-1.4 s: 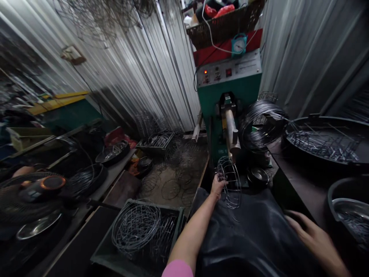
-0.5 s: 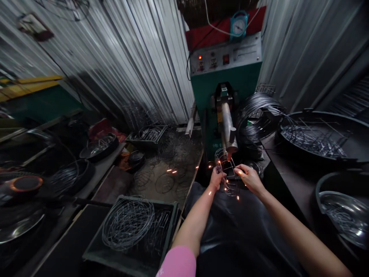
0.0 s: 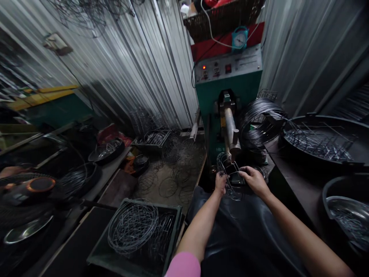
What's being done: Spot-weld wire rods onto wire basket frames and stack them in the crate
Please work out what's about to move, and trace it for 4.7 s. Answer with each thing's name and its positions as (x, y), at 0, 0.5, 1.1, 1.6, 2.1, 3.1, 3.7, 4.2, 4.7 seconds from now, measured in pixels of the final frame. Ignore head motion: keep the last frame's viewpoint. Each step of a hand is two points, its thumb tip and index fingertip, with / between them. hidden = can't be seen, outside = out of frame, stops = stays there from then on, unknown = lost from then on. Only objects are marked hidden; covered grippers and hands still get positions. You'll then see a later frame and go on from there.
right hand: (239, 171)/(238, 171) (239, 174)/(238, 175) (236, 166)/(236, 169) (238, 174)/(238, 176) (238, 173)/(238, 175) (245, 185)/(244, 186) (240, 174)/(239, 176) (240, 175)/(240, 176) (236, 168)/(237, 172)

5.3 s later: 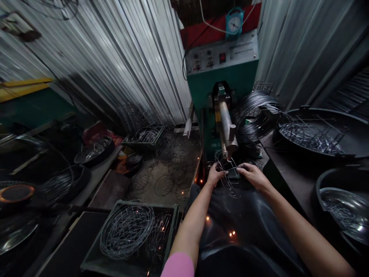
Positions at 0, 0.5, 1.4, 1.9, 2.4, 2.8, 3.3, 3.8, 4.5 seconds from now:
left hand: (229, 172)/(222, 164) (227, 174)/(221, 166) (225, 168)/(222, 167) (224, 172)/(225, 175) (222, 168)/(226, 173) (228, 186)/(223, 170) (227, 182)/(225, 169) (229, 182)/(224, 169) (227, 180)/(221, 167)
right hand: (236, 168)/(237, 171) (240, 179)/(241, 182) (234, 168)/(236, 171) (237, 175)/(238, 178) (235, 166)/(235, 168) (240, 182)/(241, 184) (237, 173)/(237, 176) (238, 174)/(239, 176) (231, 169)/(231, 170)

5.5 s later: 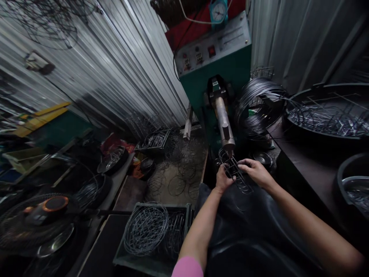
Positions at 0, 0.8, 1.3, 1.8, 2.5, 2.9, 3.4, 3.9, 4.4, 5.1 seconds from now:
round wire basket frame: (234, 172) (229, 173) (233, 175) (229, 170) (226, 169) (229, 170) stops
long-nose pliers: hidden hidden hidden hidden (247, 192) (248, 189) (247, 189) (255, 196) (251, 181) (254, 183)
left hand: (234, 177)/(228, 166) (232, 183)/(226, 173) (236, 183)/(229, 174) (235, 178)/(229, 172) (233, 177)/(230, 173) (234, 179)/(233, 174) (235, 180)/(234, 176) (231, 179)/(225, 167) (230, 178)/(227, 167) (229, 180)/(228, 171)
right hand: (238, 165)/(236, 165) outside unknown

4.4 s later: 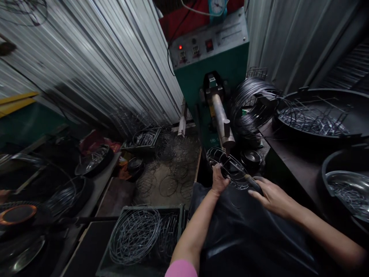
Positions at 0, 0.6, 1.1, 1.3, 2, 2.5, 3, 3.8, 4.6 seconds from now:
long-nose pliers: (248, 178) (251, 180) (243, 177) (241, 178) (240, 173) (239, 174) (248, 184) (246, 181) (238, 179)
right hand: (250, 189)/(248, 185) (252, 193)/(252, 188) (244, 185)/(244, 185) (242, 186)/(242, 183) (242, 181)/(242, 176) (241, 182)/(240, 177) (247, 191)/(247, 190) (244, 187)/(244, 188) (242, 191)/(243, 187)

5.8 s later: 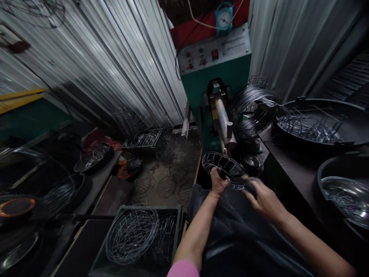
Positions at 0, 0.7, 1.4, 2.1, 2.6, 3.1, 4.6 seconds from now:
round wire basket frame: (225, 170) (217, 169) (220, 169) (220, 169) (223, 169) (228, 168) (229, 172)
right hand: (247, 192)/(245, 187) (245, 191)/(248, 198) (241, 189)/(242, 194) (240, 190)/(240, 191) (240, 191)/(240, 188) (241, 187)/(242, 185) unknown

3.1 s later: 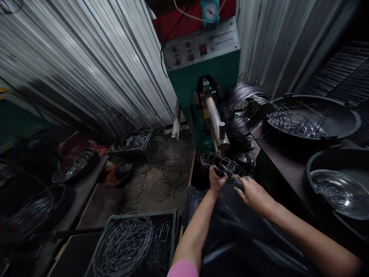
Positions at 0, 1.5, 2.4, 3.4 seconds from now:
left hand: (225, 175)/(217, 167) (223, 175)/(214, 165) (221, 172)/(212, 161) (221, 171)/(213, 159)

